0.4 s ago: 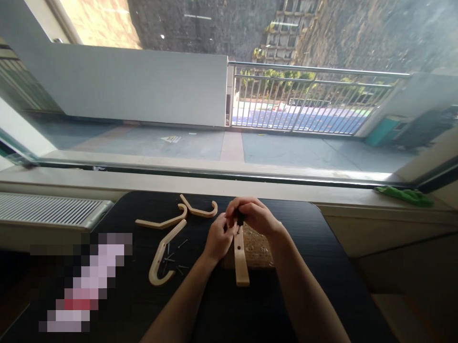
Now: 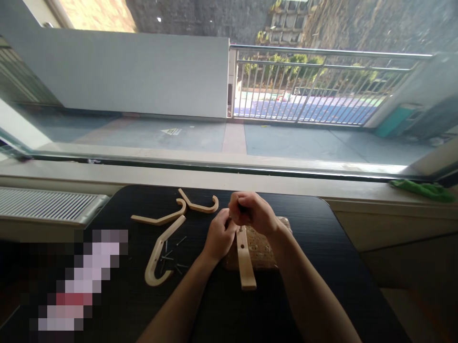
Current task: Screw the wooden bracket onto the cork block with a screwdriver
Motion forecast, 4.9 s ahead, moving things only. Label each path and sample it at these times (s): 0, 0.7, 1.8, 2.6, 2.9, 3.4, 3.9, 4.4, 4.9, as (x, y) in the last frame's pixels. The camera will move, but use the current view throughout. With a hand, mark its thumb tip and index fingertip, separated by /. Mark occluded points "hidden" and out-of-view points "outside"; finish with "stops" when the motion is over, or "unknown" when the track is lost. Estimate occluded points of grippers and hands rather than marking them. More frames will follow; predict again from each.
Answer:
short black-handled screwdriver: (241, 210) (242, 214) (244, 208) (239, 222) (239, 221) (243, 214) (241, 210) (239, 215) (245, 217)
right hand: (238, 203)/(238, 215) (240, 206)/(240, 216) (245, 202)/(239, 210) (229, 219)/(221, 227) (233, 222)/(223, 226) (235, 216)/(226, 213) (240, 212)/(224, 197) (242, 215)/(222, 200) (247, 216)/(230, 204)

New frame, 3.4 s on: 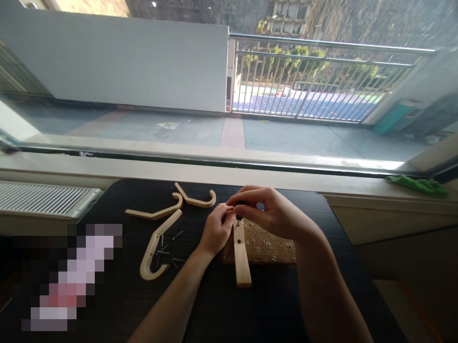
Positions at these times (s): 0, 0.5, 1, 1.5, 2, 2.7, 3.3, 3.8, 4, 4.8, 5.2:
right hand: (232, 209)/(222, 207) (237, 206)/(221, 190) (239, 209)/(219, 194) (244, 210)/(227, 198) (234, 214)/(220, 202) (236, 209)/(225, 206) (244, 207)/(228, 197) (244, 210)/(225, 197) (245, 210)/(227, 196) (244, 212)/(229, 204) (242, 213)/(234, 212)

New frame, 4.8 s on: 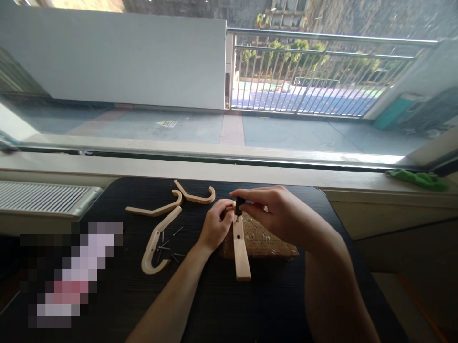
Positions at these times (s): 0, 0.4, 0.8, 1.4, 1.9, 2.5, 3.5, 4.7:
right hand: (242, 206)/(228, 199) (241, 207)/(233, 206) (235, 208)/(234, 206) (232, 207)/(240, 204) (232, 207)/(239, 202) (234, 202)/(220, 188) (240, 199)/(225, 190) (238, 202)/(227, 195)

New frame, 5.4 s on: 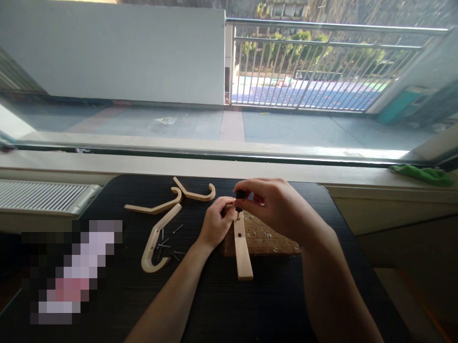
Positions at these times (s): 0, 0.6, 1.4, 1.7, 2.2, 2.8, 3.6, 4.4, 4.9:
right hand: (236, 202)/(235, 199) (234, 203)/(240, 197) (240, 203)/(222, 186) (243, 198)/(223, 184) (240, 200)/(228, 195) (236, 200)/(226, 190) (241, 202)/(228, 193) (238, 203)/(238, 194) (234, 205)/(236, 195)

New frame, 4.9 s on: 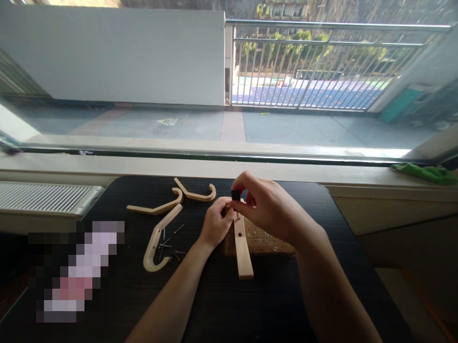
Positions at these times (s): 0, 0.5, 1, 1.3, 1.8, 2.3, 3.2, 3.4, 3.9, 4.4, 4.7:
right hand: (234, 204)/(235, 195) (232, 208)/(229, 198) (232, 207)/(230, 202) (231, 207)/(229, 199) (230, 206)/(220, 198) (231, 204)/(215, 192) (236, 203)/(230, 197) (233, 203)/(233, 196) (231, 203)/(228, 198) stops

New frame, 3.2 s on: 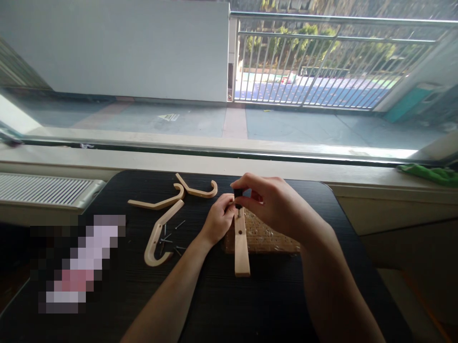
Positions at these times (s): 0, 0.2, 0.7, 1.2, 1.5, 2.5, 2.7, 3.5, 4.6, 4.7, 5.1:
right hand: (239, 199)/(233, 194) (236, 199)/(236, 193) (233, 200)/(231, 194) (237, 199)/(228, 195) (236, 198)/(229, 195) (239, 199)/(238, 190) (237, 201)/(231, 188) (239, 200)/(229, 181) (240, 205)/(229, 190) (240, 205)/(227, 188) (241, 197)/(227, 183)

